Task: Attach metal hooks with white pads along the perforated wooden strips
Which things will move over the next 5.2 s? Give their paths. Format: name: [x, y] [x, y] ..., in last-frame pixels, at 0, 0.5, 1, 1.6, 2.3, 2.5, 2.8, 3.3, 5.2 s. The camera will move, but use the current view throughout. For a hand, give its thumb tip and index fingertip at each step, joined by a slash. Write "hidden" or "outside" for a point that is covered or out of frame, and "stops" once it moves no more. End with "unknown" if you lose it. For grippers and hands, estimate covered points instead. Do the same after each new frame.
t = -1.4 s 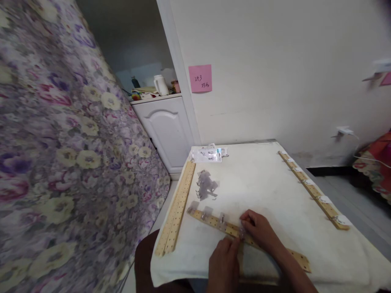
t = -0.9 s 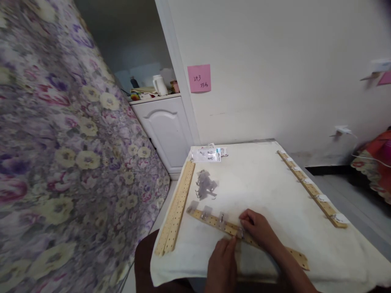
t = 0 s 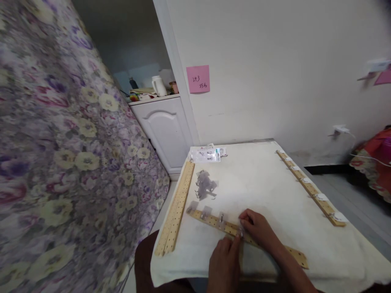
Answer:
left hand: [232, 260]/[239, 236] [232, 259]/[240, 237] [233, 259]/[240, 237] [233, 258]/[241, 236] [232, 258]/[240, 236] [231, 254]/[238, 233] stops
right hand: [243, 222]/[242, 223] [244, 222]/[241, 223] [244, 222]/[242, 223] [244, 230]/[242, 223] [243, 225]/[241, 220] [244, 229]/[241, 221] [245, 231]/[241, 221] [249, 227]/[245, 218] [231, 202]/[232, 203]

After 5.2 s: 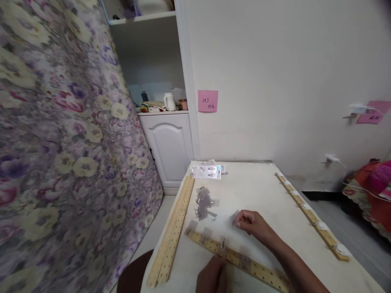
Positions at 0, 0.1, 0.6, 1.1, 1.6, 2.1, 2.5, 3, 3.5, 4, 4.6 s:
metal hook with translucent pad: [235, 219] [238, 227] [245, 261] [258, 239] [270, 267] [276, 271] [275, 271] [276, 272] stops
right hand: [237, 225]/[237, 226] [241, 236]/[241, 239] [255, 275]/[254, 286] [257, 245]/[252, 239] [269, 258]/[272, 261] [274, 262]/[278, 265] [276, 264]/[279, 264] [279, 265]/[280, 263] stops

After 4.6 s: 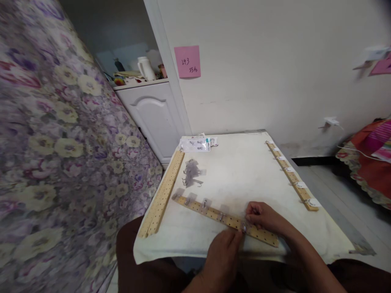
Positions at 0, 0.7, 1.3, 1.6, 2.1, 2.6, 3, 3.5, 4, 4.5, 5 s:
metal hook with translucent pad: hidden hidden hidden hidden hidden hidden hidden hidden hidden [201, 173] [236, 192]
left hand: [237, 249]/[245, 231] [237, 253]/[245, 233] [235, 256]/[245, 233] [235, 254]/[245, 232] [236, 252]/[245, 232] [238, 249]/[244, 233] [240, 248]/[244, 230] [235, 242]/[241, 232] [199, 182]/[198, 181] [202, 175]/[201, 177] [238, 194]/[236, 187]
right hand: [249, 219]/[250, 219] [249, 219]/[250, 218] [248, 219]/[250, 219] [249, 221]/[249, 219] [251, 227]/[247, 219] [250, 230]/[246, 219] [250, 227]/[246, 219] [250, 223]/[246, 215] [254, 204]/[253, 203] [259, 200]/[257, 199] [259, 197]/[254, 195]

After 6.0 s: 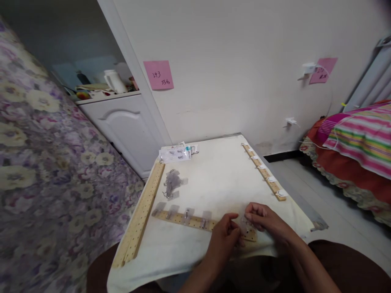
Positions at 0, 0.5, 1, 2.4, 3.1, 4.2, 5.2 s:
metal hook with translucent pad: [244, 222] [243, 222] [238, 220] [237, 221] [242, 221] [250, 232] [249, 230]
left hand: [241, 232]/[240, 219] [238, 228]/[236, 225] [231, 221]/[236, 210] [228, 212]/[234, 222] [239, 226]/[236, 228] unknown
right hand: [246, 214]/[249, 219] [247, 214]/[246, 216] [246, 224]/[242, 224] [242, 219]/[246, 224] [245, 216]/[247, 221] [245, 221]/[244, 226] [245, 219]/[244, 224]

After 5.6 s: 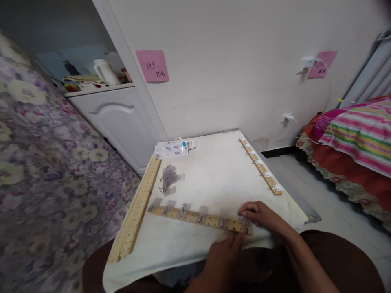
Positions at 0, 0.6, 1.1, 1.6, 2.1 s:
left hand: [235, 262]/[243, 233] [235, 256]/[244, 233] [236, 256]/[244, 233] [236, 251]/[242, 231] [212, 260]/[219, 252]
right hand: [241, 214]/[240, 218] [243, 217]/[241, 218] [245, 225]/[242, 218] [245, 221]/[240, 212] [250, 203]/[250, 205]

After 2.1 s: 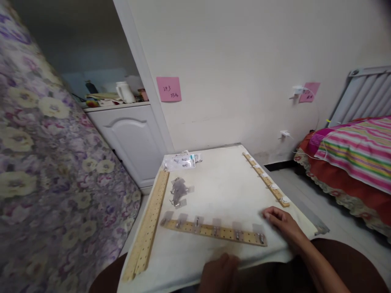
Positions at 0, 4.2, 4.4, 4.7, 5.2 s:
right hand: [264, 213]/[263, 215] [213, 217]/[211, 218] [212, 219]/[212, 221] [212, 221]/[213, 223] [212, 222]/[212, 224]

